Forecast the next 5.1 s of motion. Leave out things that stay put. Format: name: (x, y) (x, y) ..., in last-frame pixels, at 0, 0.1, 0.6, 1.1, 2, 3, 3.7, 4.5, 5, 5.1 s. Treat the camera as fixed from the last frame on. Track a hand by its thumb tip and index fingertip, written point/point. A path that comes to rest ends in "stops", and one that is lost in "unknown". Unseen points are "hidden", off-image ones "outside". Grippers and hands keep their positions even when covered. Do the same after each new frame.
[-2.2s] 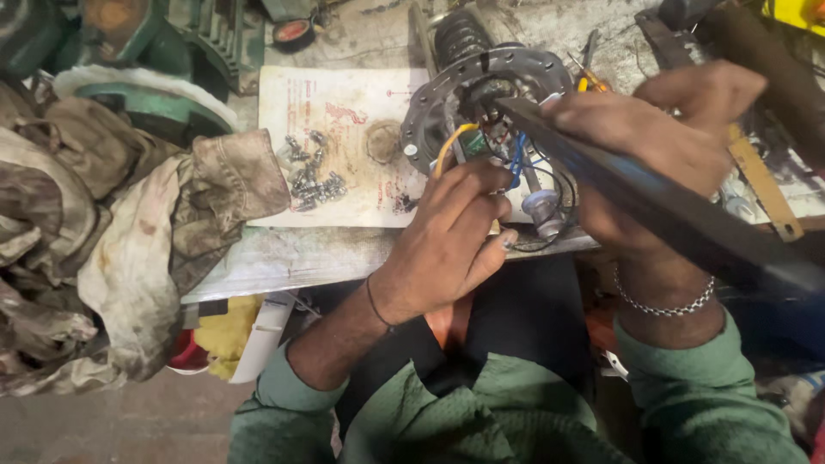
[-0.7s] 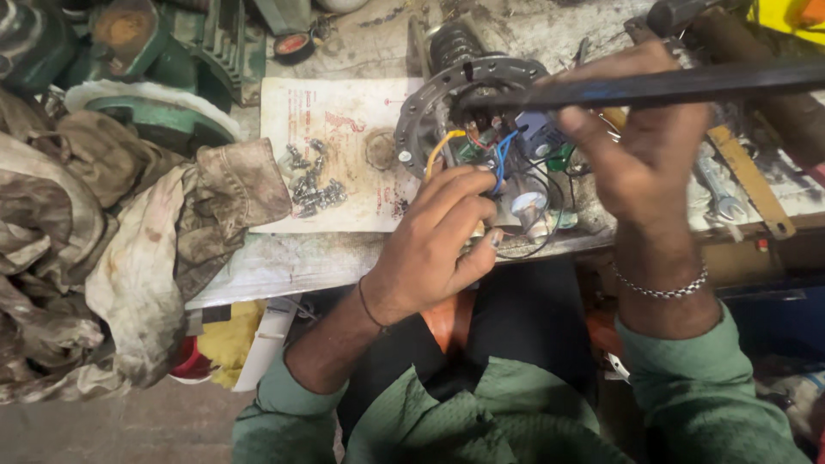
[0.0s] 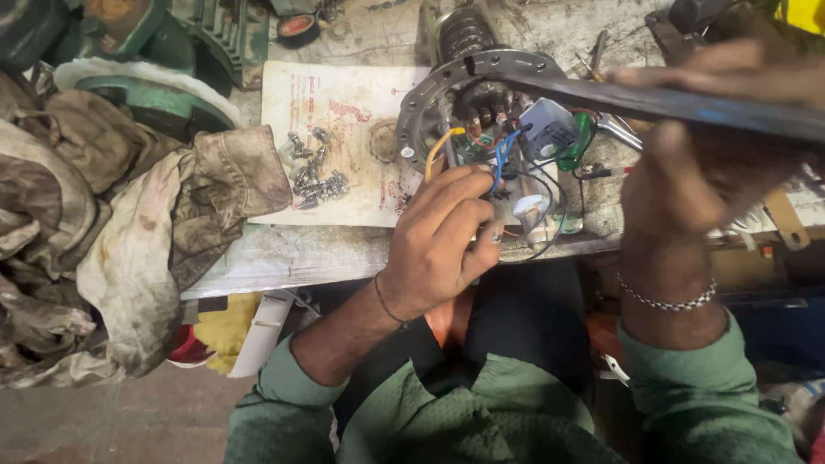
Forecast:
large flat metal file: (670, 106) (671, 122) (608, 133) (645, 148) (627, 148) (655, 180) (649, 171) (660, 157) (609, 149) (633, 154)
left hand: (497, 231)/(484, 216) (494, 230)/(484, 213) (484, 223)/(476, 212) (483, 221)/(476, 212) (484, 225)/(476, 214) (492, 225)/(482, 217) (488, 224)/(477, 216) stops
right hand: (643, 112)/(674, 84) (616, 125)/(653, 96) (546, 134)/(558, 107) (567, 127)/(593, 107) (557, 131)/(576, 109) (561, 143)/(573, 123) (590, 148)/(601, 110) (593, 140)/(609, 122) (565, 143)/(557, 128) (565, 131)/(556, 116)

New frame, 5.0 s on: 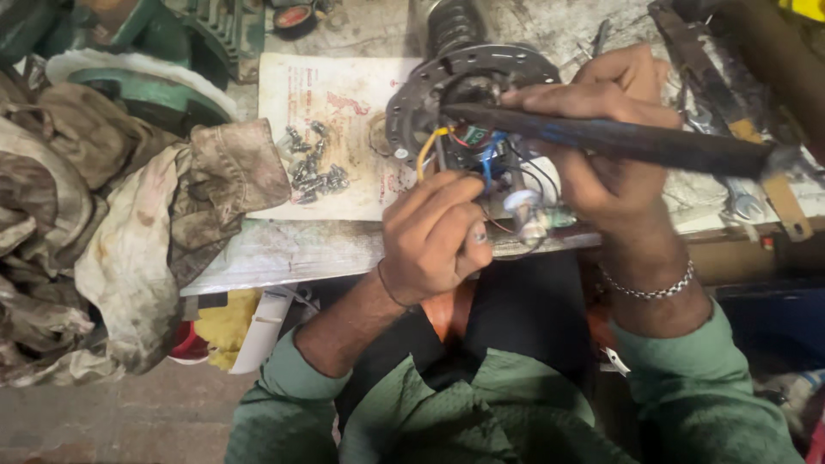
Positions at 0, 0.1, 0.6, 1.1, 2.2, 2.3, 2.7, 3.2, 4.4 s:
large flat metal file: (612, 139) (637, 144) (659, 145) (630, 144) (741, 70) (736, 70) (710, 46) (701, 47) (659, 106)
left hand: (484, 219)/(475, 211) (486, 221)/(477, 213) (487, 219)/(480, 209) (492, 225)/(482, 216) (505, 237)/(486, 224) (505, 235)/(485, 222) (500, 236)/(481, 223) (494, 232)/(480, 220) (483, 224)/(472, 214)
right hand: (568, 134)/(559, 119) (567, 122)/(558, 106) (599, 124)/(602, 104) (567, 125)/(556, 101) (750, 53)/(752, 63) (741, 63)/(749, 62) (741, 54)/(759, 44) (723, 74)/(754, 55) (719, 130)/(748, 101)

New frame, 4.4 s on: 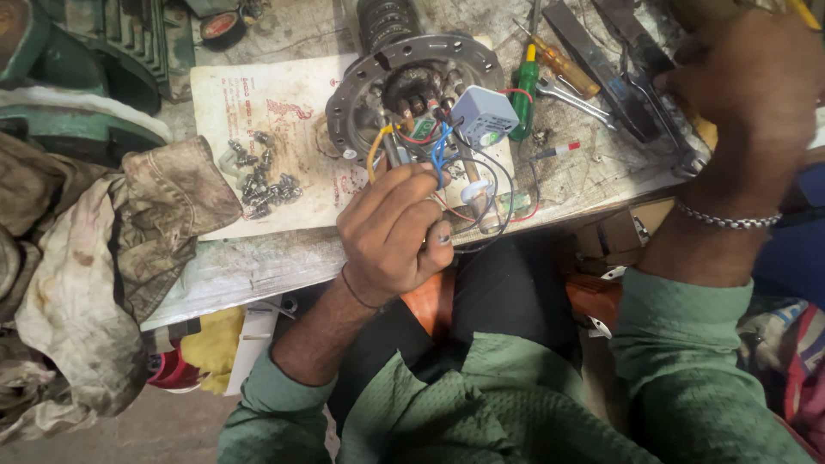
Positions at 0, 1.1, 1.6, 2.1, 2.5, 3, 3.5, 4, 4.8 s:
metal flanged pump assembly with wires: (415, 119) (420, 118) (431, 117) (437, 111) (435, 113) (434, 110) (430, 113) (435, 113) (438, 112)
yellow and dark hacksaw blade: (657, 64) (579, 26) (504, 76) (534, 67) (526, 70) (516, 73) (505, 77) (515, 62) (515, 67)
left hand: (446, 215)/(434, 206) (454, 219)/(441, 207) (466, 218)/(450, 209) (465, 215)/(451, 208) (463, 213)/(451, 203) (462, 213)/(449, 203) (460, 212)/(447, 203) (466, 213)/(453, 207) (470, 214)/(455, 209)
right hand: (670, 88)/(693, 57) (638, 53)/(619, 29) (575, 64)/(525, 59) (637, 82)/(570, 59) (636, 85)/(585, 47) (617, 102)/(584, 61) (616, 73)/(560, 71) (623, 68)/(546, 52) (560, 71)/(539, 48)

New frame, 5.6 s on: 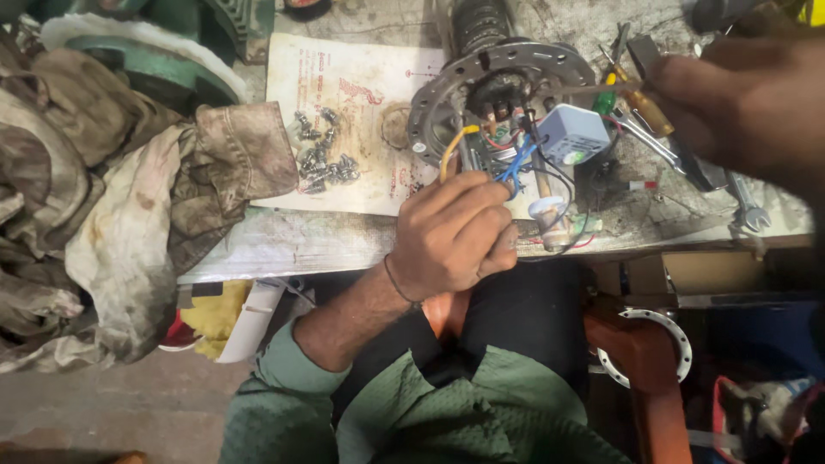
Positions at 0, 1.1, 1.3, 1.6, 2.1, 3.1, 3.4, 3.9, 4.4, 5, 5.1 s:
metal flanged pump assembly with wires: (500, 122) (504, 119) (515, 116) (520, 120) (511, 119) (513, 118) (523, 119) (512, 116) (502, 118) stops
yellow and dark hacksaw blade: (619, 86) (583, 88) (593, 92) (602, 102) (602, 93) (600, 93) (611, 92) (711, 36) (737, 24) (763, 12) (727, 15)
left hand: (512, 225)/(498, 217) (528, 216)/(502, 210) (528, 213)/(504, 208) (525, 214)/(503, 212) (523, 216)/(503, 213) (522, 213)/(499, 212) (526, 210)/(502, 208) (518, 212)/(500, 207) stops
right hand: (649, 110)/(644, 77) (616, 98)/(623, 86) (635, 113)/(639, 90) (634, 118)/(624, 95) (645, 115)/(646, 95) (652, 115)/(638, 89) (627, 110)/(648, 95) (715, 66)/(714, 57) (741, 59)/(735, 32) (789, 58)/(807, 33) (792, 54)/(817, 20)

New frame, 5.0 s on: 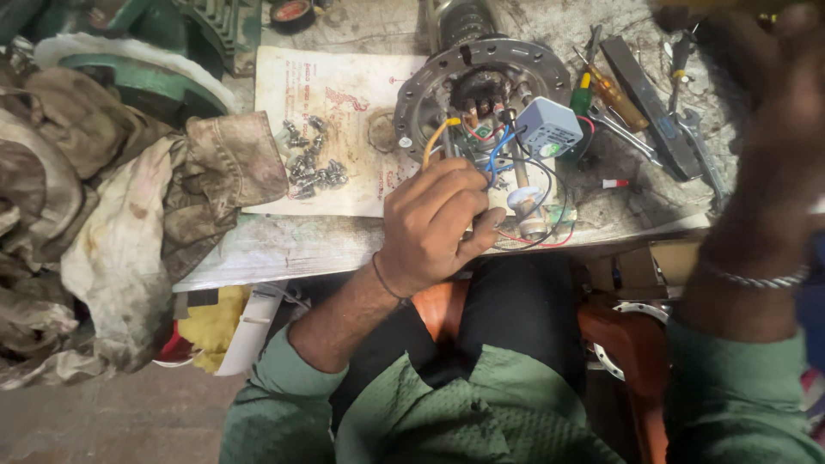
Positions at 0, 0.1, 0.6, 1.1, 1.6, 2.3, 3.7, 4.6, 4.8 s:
metal flanged pump assembly with wires: (481, 119) (480, 119) (477, 119) (471, 118) (469, 118) (474, 116) (504, 126) (502, 138) (501, 144)
yellow and dark hacksaw blade: (728, 10) (697, 14) (689, 50) (683, 79) (678, 104) (589, 35) stops
small file with black and yellow handle: (678, 75) (678, 75) (678, 75) (678, 75) (678, 75) (676, 51) (653, 58) (665, 69) (658, 64)
left hand: (501, 212)/(479, 207) (499, 210)/(479, 204) (496, 212)/(475, 204) (488, 213)/(467, 204) (487, 215)/(466, 203) (498, 217)/(473, 206) (532, 280)/(527, 238) (514, 277)/(512, 250) (504, 284)/(506, 256)
right hand: (755, 52)/(771, 29) (757, 49)/(779, 16) (796, 103)/(770, 86) (781, 127)/(761, 120) (725, 118)/(726, 131) (666, 72)/(679, 68) (635, 122)/(647, 98) (622, 104)/(643, 75) (621, 99)/(644, 67)

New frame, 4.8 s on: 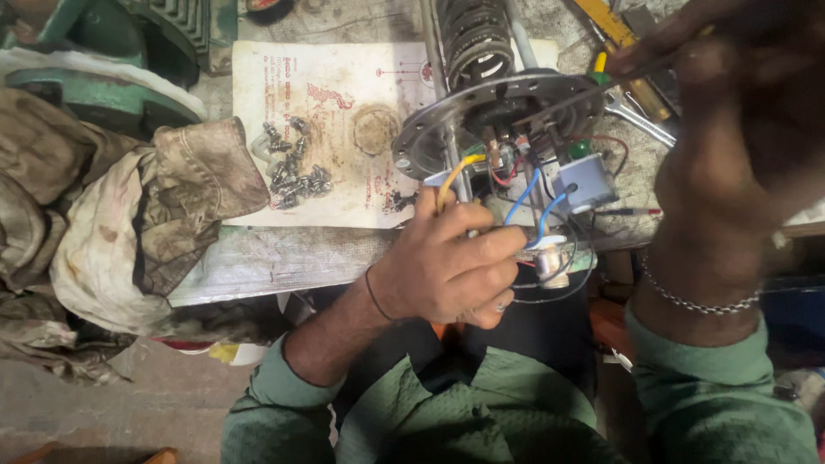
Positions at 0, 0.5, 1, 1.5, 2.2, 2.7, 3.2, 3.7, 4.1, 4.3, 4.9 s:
metal flanged pump assembly with wires: (503, 139) (499, 132) (498, 131) (498, 130) (493, 128) (492, 126) (489, 125) stops
small file with black and yellow handle: (683, 52) (647, 44) (658, 40) (658, 52) (655, 50) (645, 47) (658, 41) (670, 34) (657, 41) (646, 51) (642, 46)
left hand: (507, 292)/(507, 264) (511, 283)/(507, 254) (514, 282)/(507, 254) (512, 281)/(509, 252) (510, 281)/(508, 248) (510, 279)/(508, 247) (508, 282)/(501, 246) stops
right hand: (638, 91)/(667, 51) (617, 80)/(647, 37) (610, 62)/(645, 24) (605, 75)/(642, 47) (599, 73)/(617, 66) (580, 76)/(596, 73) (616, 67)/(645, 46) (616, 70)/(648, 21) (601, 69)/(620, 51) (594, 73)/(615, 63) (592, 64)/(610, 54)

